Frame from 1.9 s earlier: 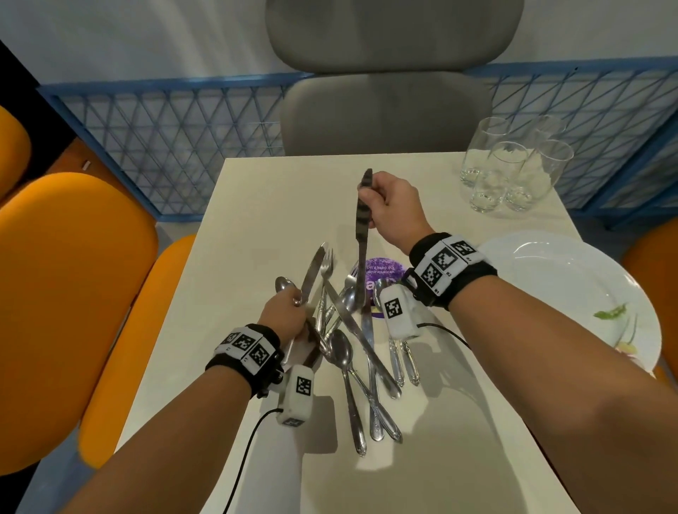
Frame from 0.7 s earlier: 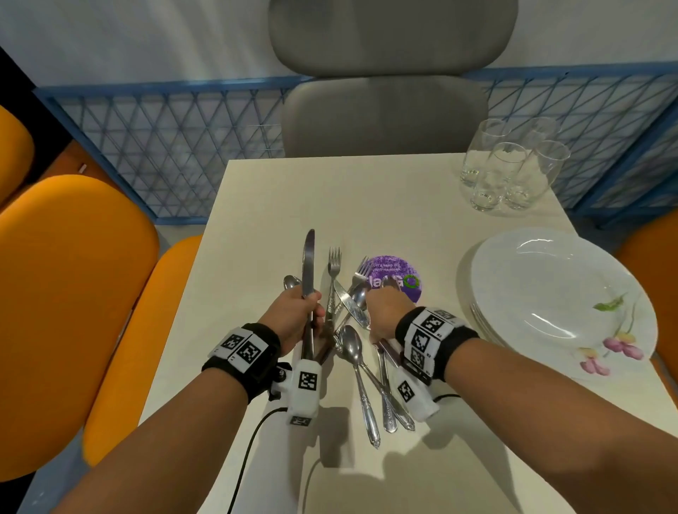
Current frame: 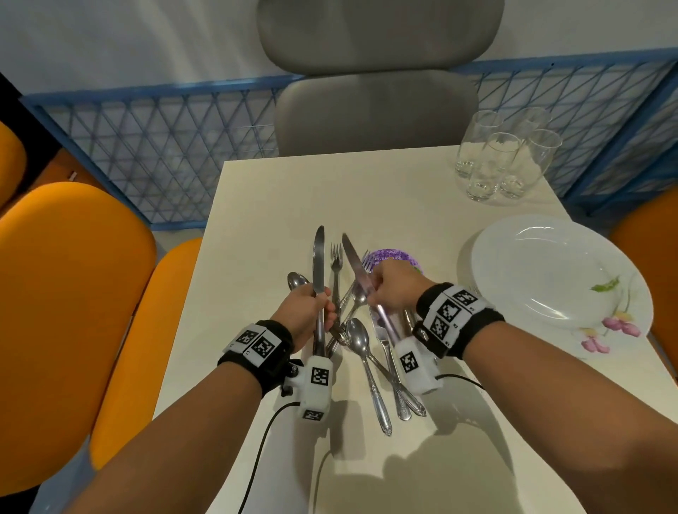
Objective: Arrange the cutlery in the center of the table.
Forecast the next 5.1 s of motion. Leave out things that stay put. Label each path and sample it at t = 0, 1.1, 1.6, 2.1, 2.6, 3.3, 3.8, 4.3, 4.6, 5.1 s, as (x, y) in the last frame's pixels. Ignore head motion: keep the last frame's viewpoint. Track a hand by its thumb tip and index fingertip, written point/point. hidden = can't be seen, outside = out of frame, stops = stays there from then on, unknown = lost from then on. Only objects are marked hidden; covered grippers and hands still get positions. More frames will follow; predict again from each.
bunch of steel table knives: (319, 286) (327, 285) (332, 284) (349, 278) (346, 280) (337, 265) (362, 297) (373, 292) (387, 291) (450, 289)
steel table knife: (391, 366) (379, 337) (385, 301) (354, 278) hidden hidden hidden hidden hidden hidden
steel spoon: (405, 293) (405, 293) (405, 293) (405, 293) (405, 293) (405, 293) (405, 293) (405, 293) (405, 293) (417, 323)
left hand: (324, 300)/(331, 296) (334, 300)/(343, 296) (338, 296)/(347, 294) (350, 292)/(364, 288) (348, 289)/(363, 290) (352, 276)/(352, 273) (318, 237)/(320, 223) (340, 242)/(348, 233) (359, 245)/(364, 231) (408, 285)/(416, 285)
right hand: (369, 301)/(372, 295) (386, 343)/(387, 339) (387, 298)/(384, 304) (352, 280)/(357, 281) (345, 283)/(354, 275) (349, 320)/(338, 268) (380, 341)/(359, 316) (386, 321)/(379, 304) (404, 325)/(399, 309) (460, 328)/(457, 318)

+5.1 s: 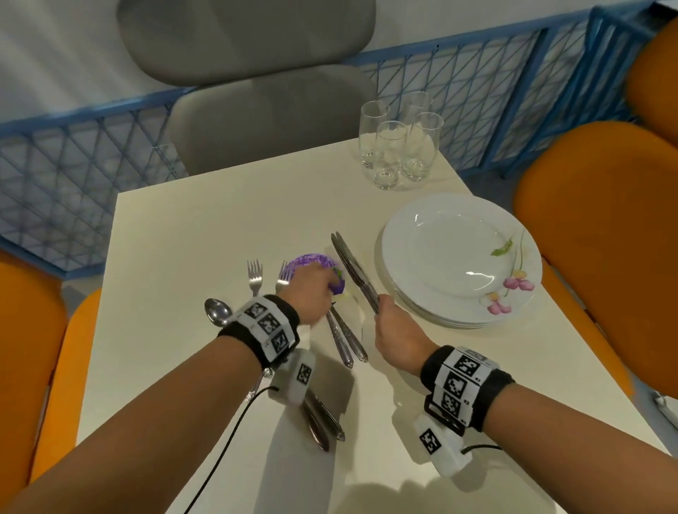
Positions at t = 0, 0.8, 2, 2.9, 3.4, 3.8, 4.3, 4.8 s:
bunch of steel table knives: (364, 284) (363, 287) (376, 287) (377, 291) stops
steel spoon: (337, 326) (291, 344) hidden hidden hidden hidden hidden hidden
left hand: (324, 289)/(335, 287) (289, 341)/(301, 340) (364, 245)/(358, 239) (355, 251)/(355, 249) (356, 259)/(359, 250) (359, 264)/(357, 243) (360, 264)/(367, 245) (361, 263)/(359, 243)
right hand: (380, 321)/(376, 311) (380, 326)/(376, 313) (397, 320)/(398, 318) (398, 314)/(389, 311) (397, 324)/(393, 319) (399, 338)/(398, 330) (401, 360)/(396, 339) (410, 361)/(404, 345)

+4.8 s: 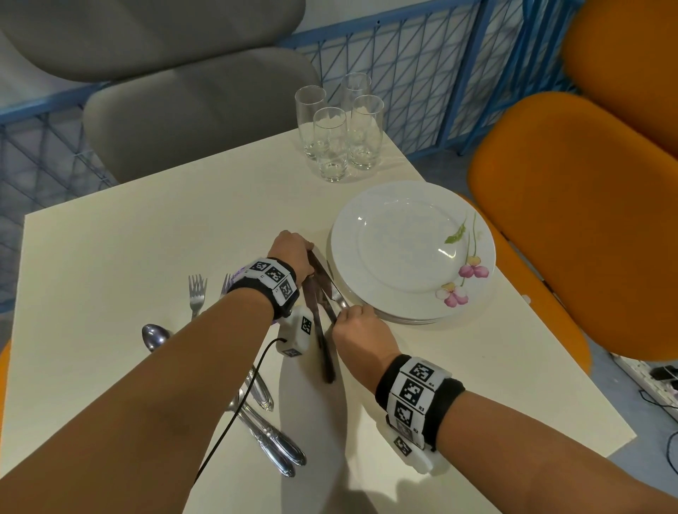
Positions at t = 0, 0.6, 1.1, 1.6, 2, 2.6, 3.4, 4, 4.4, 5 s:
bunch of steel table knives: (332, 299) (333, 304) (332, 311) (328, 309) (329, 302) (331, 300) (331, 300) (331, 300) (311, 302) (220, 362)
left hand: (313, 266)/(309, 243) (311, 288)/(299, 263) (307, 285)/(305, 260) (307, 280)/(299, 257) (310, 270)/(301, 244) (314, 271)/(320, 247) (313, 273)/(313, 245) (310, 269)/(310, 250) (297, 272)/(295, 236) (164, 352)/(162, 339)
right hand: (371, 366)/(363, 350) (340, 369)/(342, 354) (330, 357)/(332, 346) (333, 363)/(332, 361) (344, 348)/(349, 351) (345, 339)/(349, 328) (359, 373)/(356, 351) (358, 371)/(354, 350) (342, 358)/(342, 341) (231, 349)/(230, 338)

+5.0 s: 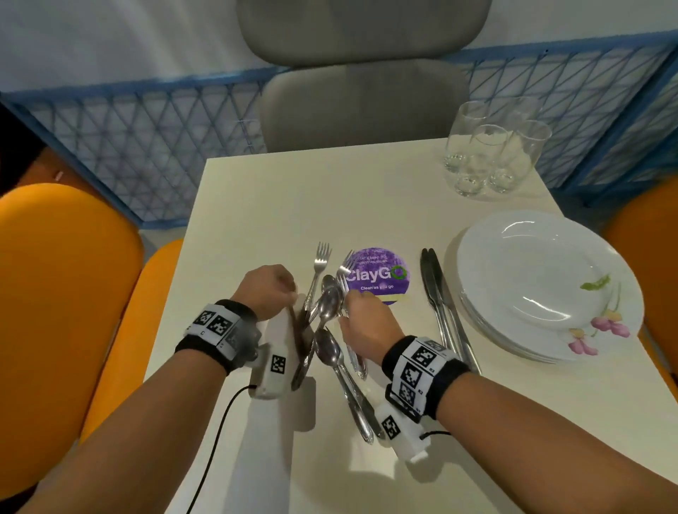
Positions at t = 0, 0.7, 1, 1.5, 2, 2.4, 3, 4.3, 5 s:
bunch of steel spoons: hidden hidden (293, 292) (292, 305) (299, 298) (297, 311) (301, 326) (246, 314) (303, 303)
steel spoon: (345, 386) (345, 386) (345, 386) (345, 386) (345, 386) (345, 386) (325, 354) hidden hidden
steel spoon: (316, 334) (310, 307) hidden hidden hidden hidden hidden hidden hidden
steel spoon: (345, 323) (341, 317) (339, 314) (339, 316) (320, 289) hidden hidden hidden hidden
left hand: (294, 296)/(294, 286) (312, 296)/(310, 306) (293, 287)/(301, 296) (294, 300)/(299, 303) (304, 292)/(308, 291) (303, 312)/(314, 312) (303, 323)/(314, 326) (244, 316)/(257, 312) (300, 309)/(314, 303)
right hand: (345, 314)/(345, 304) (324, 271)/(322, 269) (337, 282)/(334, 272) (338, 296)/(324, 276) (319, 249)/(309, 245) (322, 307)/(328, 297) (328, 304)/(316, 298) (287, 293)/(305, 274) (299, 295)/(307, 301)

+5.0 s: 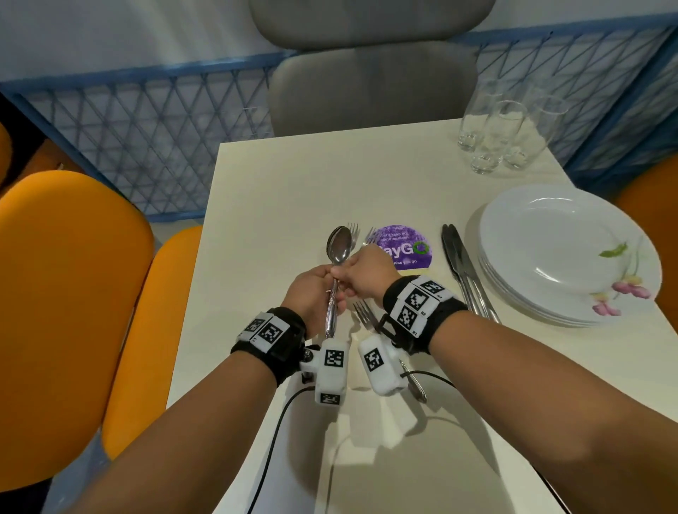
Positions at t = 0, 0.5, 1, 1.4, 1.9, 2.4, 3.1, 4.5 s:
bunch of steel spoons: (335, 276) (399, 266) (433, 264) (437, 266) (436, 263) (436, 264) (438, 256) (438, 264)
steel fork: (394, 355) (394, 355) (394, 355) (394, 355) (394, 355) (394, 355) (394, 355) (375, 275)
left hand: (332, 282)/(348, 274) (393, 265)/(405, 263) (427, 247)/(429, 247) (430, 254)/(430, 255) (430, 246)/(430, 245) (426, 244)/(426, 238) (393, 246)/(392, 233) (330, 291)/(337, 286)
right hand: (330, 268)/(337, 275) (394, 262)/(402, 271) (427, 278)/(436, 278) (449, 285)/(447, 289) (446, 282)/(443, 285) (446, 283)/(444, 283) (442, 281)/(438, 271) (387, 289)/(387, 290)

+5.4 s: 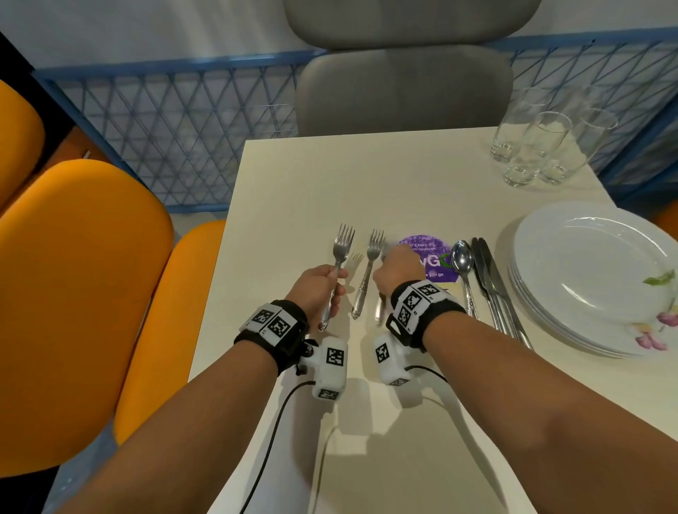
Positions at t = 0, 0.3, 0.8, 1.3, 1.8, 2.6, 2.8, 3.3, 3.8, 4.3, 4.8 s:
bunch of steel forks: (335, 276) (340, 272) (338, 270) (328, 274) (350, 269) (385, 276) (394, 276) (418, 275) (449, 285) stops
steel fork: (382, 286) (382, 266) hidden hidden hidden hidden hidden hidden hidden hidden hidden
steel fork: (368, 273) (368, 273) (368, 273) (366, 274) (355, 267) hidden hidden hidden hidden hidden hidden
left hand: (333, 274)/(348, 277) (338, 273)/(353, 275) (338, 274)/(349, 275) (325, 279)/(340, 276) (354, 276)/(355, 272) (385, 283)/(393, 273) (394, 279)/(397, 275) (418, 264)/(414, 265) (451, 279)/(441, 275) (446, 281)/(437, 271) (446, 281)/(438, 272)
right hand: (386, 272)/(393, 262) (381, 264)/(378, 266) (340, 270)/(344, 266) (368, 271)/(367, 264) (356, 272)/(357, 269) (382, 280)/(377, 275) (395, 286)/(390, 281) (422, 303)/(431, 314) (457, 316)/(457, 317) (457, 307)/(454, 309) (457, 310)/(455, 310)

